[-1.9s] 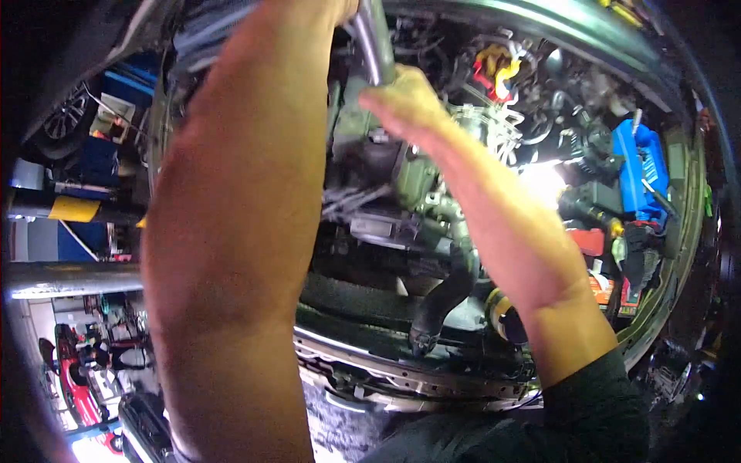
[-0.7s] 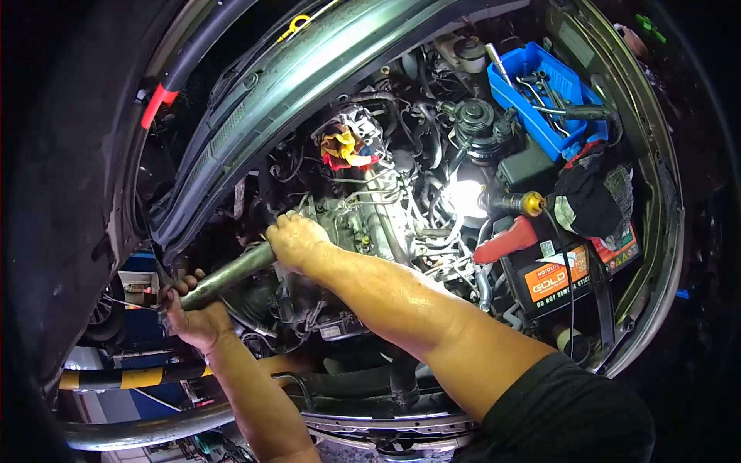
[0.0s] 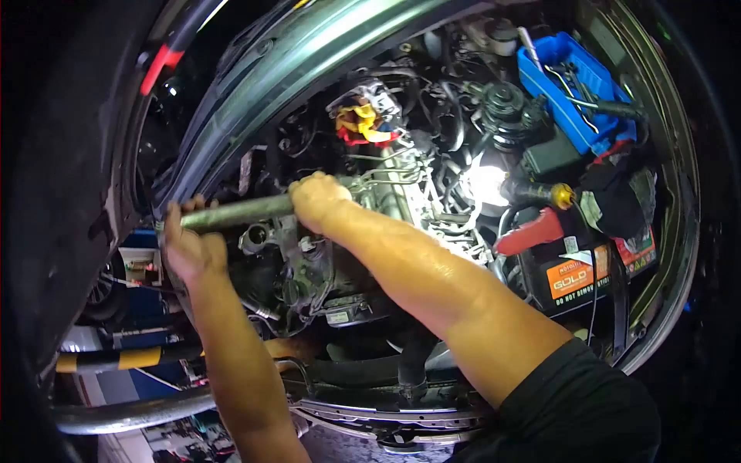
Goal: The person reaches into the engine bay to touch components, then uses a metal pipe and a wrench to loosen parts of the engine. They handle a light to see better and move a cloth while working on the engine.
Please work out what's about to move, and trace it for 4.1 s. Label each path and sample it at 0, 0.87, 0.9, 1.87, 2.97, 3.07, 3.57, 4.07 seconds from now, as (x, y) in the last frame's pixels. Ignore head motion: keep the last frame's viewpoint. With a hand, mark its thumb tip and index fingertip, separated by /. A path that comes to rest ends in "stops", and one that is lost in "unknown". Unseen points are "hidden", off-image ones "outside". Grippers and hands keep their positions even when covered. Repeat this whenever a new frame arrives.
metal pipe: (241, 212) (225, 180) (224, 177) (261, 173) (210, 242) (219, 249) (236, 253) (249, 250)
left hand: (171, 206)/(180, 205) (182, 158)/(190, 165) (182, 155)/(189, 163) (195, 141)/(191, 141) (158, 275)/(142, 254) (171, 290)/(155, 268) (193, 297)/(182, 274) (207, 288)/(200, 268)
right hand: (304, 204)/(301, 196) (270, 209)/(275, 191) (270, 208)/(275, 189) (305, 193)/(282, 176) (277, 216)/(273, 204) (279, 219)/(275, 207) (290, 219)/(290, 210) (296, 211)/(298, 202)

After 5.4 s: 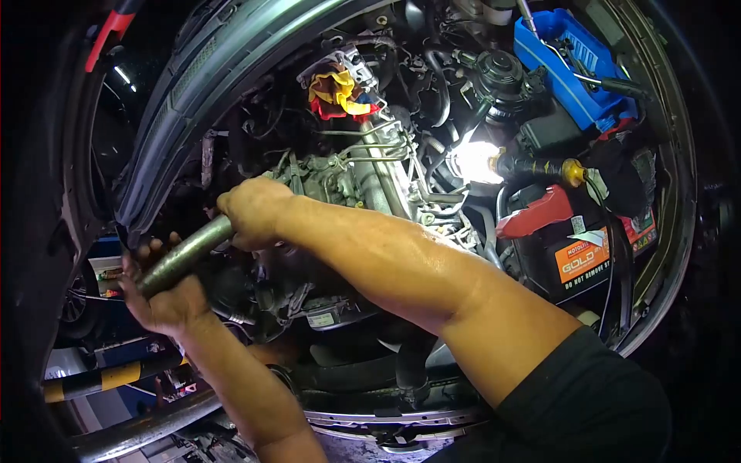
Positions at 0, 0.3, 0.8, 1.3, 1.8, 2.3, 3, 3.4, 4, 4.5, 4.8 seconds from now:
metal pipe: (188, 252) (194, 242) (191, 235) (188, 231) (198, 230) (141, 289) (240, 428) outside outside outside outside
steel wrench: hidden hidden hidden hidden hidden (235, 203) (525, 164) (521, 178) (662, 274) (654, 274) (655, 271)
caged work light: (515, 166) (515, 166) (515, 166) (515, 166) (515, 166) (515, 166) (515, 166) (515, 166) (557, 179) (579, 158) (587, 151)
left hand: (128, 281)/(132, 256) (137, 250)/(141, 255) (135, 242)/(139, 253) (132, 233)/(136, 240) (139, 241)/(134, 242) (95, 327)/(89, 323) outside/(177, 456) outside outside outside outside
right hand: (239, 239)/(232, 215) (244, 234)/(241, 213) (247, 226)/(240, 211) (244, 226)/(240, 209) (268, 210)/(255, 188) (265, 201)/(246, 190) (543, 192)/(562, 163) (563, 216)/(571, 178) (653, 326)/(659, 270) (649, 302)/(667, 262) (647, 292)/(666, 256)

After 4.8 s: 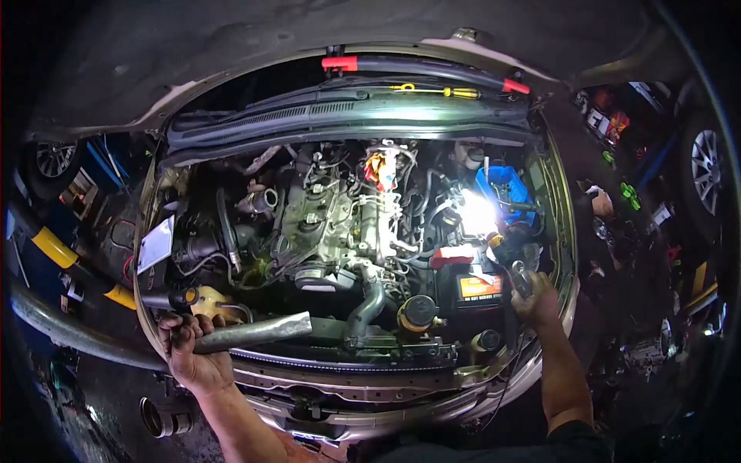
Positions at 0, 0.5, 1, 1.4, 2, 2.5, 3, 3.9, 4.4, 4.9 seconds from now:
metal pipe: (247, 333) (238, 346) (228, 354) (222, 357) (215, 345) (213, 313) (240, 271) (275, 235) (276, 187) (314, 155)
steel wrench: (521, 279) (500, 215) (489, 218) (452, 229) (449, 239) (454, 192) (362, 168) (317, 181) (318, 172) (325, 172)
caged work light: (491, 234) (480, 179) (470, 187) (439, 189) stops
left hand: (187, 335)/(175, 321) (175, 350)/(163, 336) (171, 357)/(159, 344) (165, 360)/(153, 347) (158, 349)/(149, 336) (153, 319)/(148, 309) (184, 276)/(175, 264) (224, 236)/(218, 223) (213, 178)/(220, 170) (283, 137)/(278, 137)
right hand: (518, 292)/(527, 271) (496, 232)/(508, 212) (484, 240)/(498, 224) (451, 242)/(464, 227) (447, 251)/(460, 236) (439, 191)/(442, 192) (354, 166)/(358, 164) (318, 177)/(332, 180) (319, 167)/(331, 174) (332, 174)/(333, 173)

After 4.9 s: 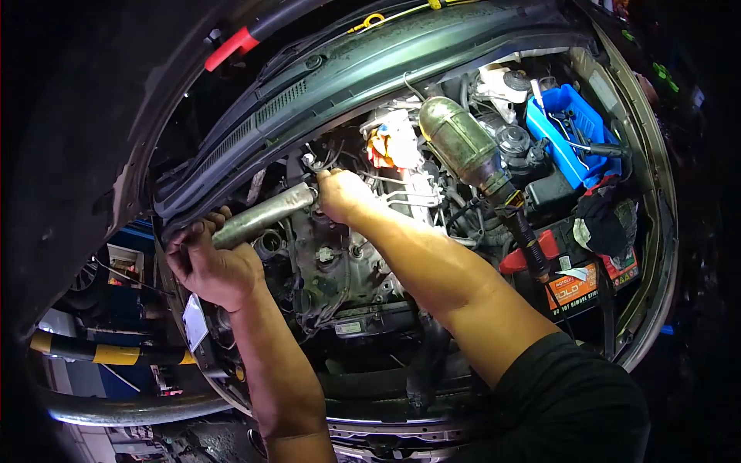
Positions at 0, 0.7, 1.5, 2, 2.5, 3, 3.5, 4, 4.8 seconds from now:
metal pipe: (257, 218) (268, 199) (254, 179) (249, 164) (256, 160) (176, 243) (185, 295) (212, 297) (292, 258)
steel wrench: (316, 188) hidden hidden hidden hidden (335, 135) (350, 153) (338, 209) (345, 203)
left hand: (197, 227)/(191, 233) (216, 179)/(212, 181) (207, 153)/(206, 159) (207, 131)/(203, 134) (206, 122)/(203, 127) (104, 233)/(97, 235) (146, 290)/(140, 290) (177, 324)/(164, 321) (257, 286)/(240, 287)
right hand: (326, 187)/(328, 183) (304, 212)/(319, 179) (303, 195)/(300, 183) (297, 185)/(296, 177) (317, 184)/(314, 166) (334, 159)/(341, 153) (340, 167)/(339, 161) (344, 203)/(338, 199) (350, 213)/(346, 200)

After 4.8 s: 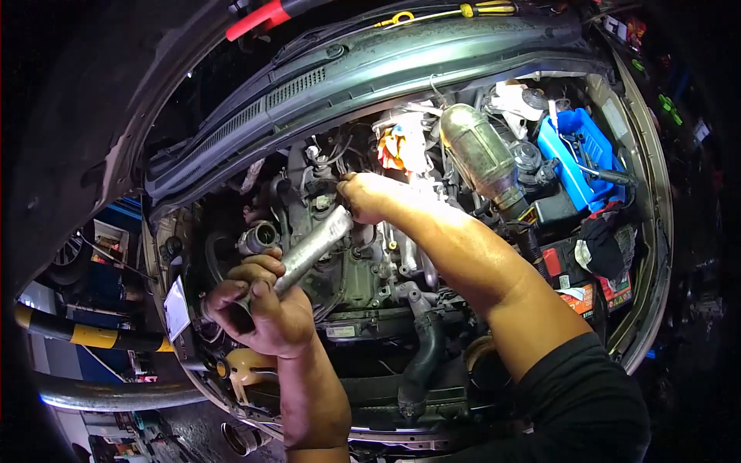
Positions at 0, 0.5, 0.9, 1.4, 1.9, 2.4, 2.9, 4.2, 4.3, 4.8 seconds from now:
metal pipe: (303, 256) (337, 269) (335, 272) (314, 250) (304, 247) (293, 239) (278, 226) (236, 305) (239, 332) (274, 359)
steel wrench: (348, 201) (346, 200) (345, 197) (346, 190) (348, 183) (348, 181) (348, 176) hidden hidden (356, 268)
left hand: (260, 284)/(241, 284) (343, 327)/(310, 319) (333, 319)/(307, 314) (306, 257)/(288, 261) (289, 246)/(274, 247) (277, 232)/(261, 230) (263, 207)/(252, 204) (154, 383)/(138, 352) (158, 412)/(140, 378) (226, 442)/(194, 410)
right hand: (352, 212)/(349, 198) (358, 216)/(348, 195) (363, 209)/(349, 198) (333, 250)/(317, 219) (323, 246)/(319, 226) (317, 237)/(314, 220) (305, 227)/(306, 211) (321, 241)/(321, 226) (320, 265)/(318, 253) (325, 308)/(320, 295)

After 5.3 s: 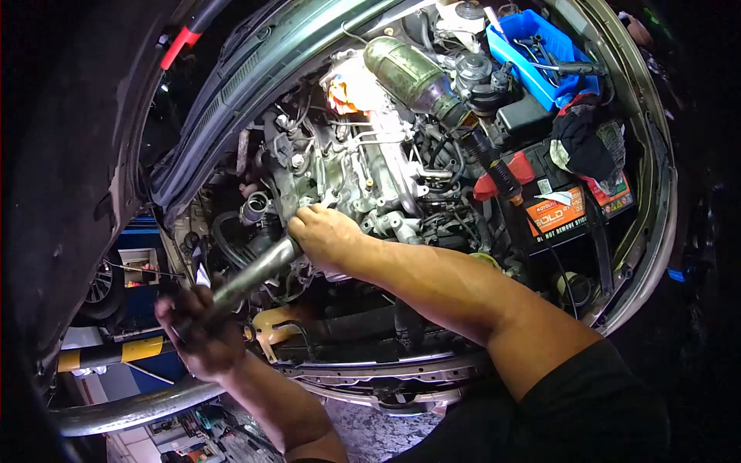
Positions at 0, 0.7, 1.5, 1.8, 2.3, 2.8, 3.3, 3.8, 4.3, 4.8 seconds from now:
metal pipe: (249, 278) (230, 231) (229, 221) (223, 223) (224, 230) (223, 222) (222, 215) (220, 202) (221, 196) (221, 193)
left hand: (193, 336)/(166, 300) (162, 227)/(155, 219) (166, 219)/(163, 211) (172, 218)/(165, 211) (165, 220)/(156, 219) (164, 208)/(155, 208) (159, 194)/(158, 198) (162, 177)/(157, 184) (163, 163)/(162, 173) (165, 160)/(163, 168)
right hand: (308, 245)/(300, 234) (314, 221)/(304, 214) (314, 220)/(306, 209) (278, 246)/(290, 215) (280, 240)/(282, 220) (280, 236)/(281, 219) (280, 229)/(280, 214) (274, 225)/(278, 209) (273, 221)/(278, 206) (274, 219)/(278, 205)

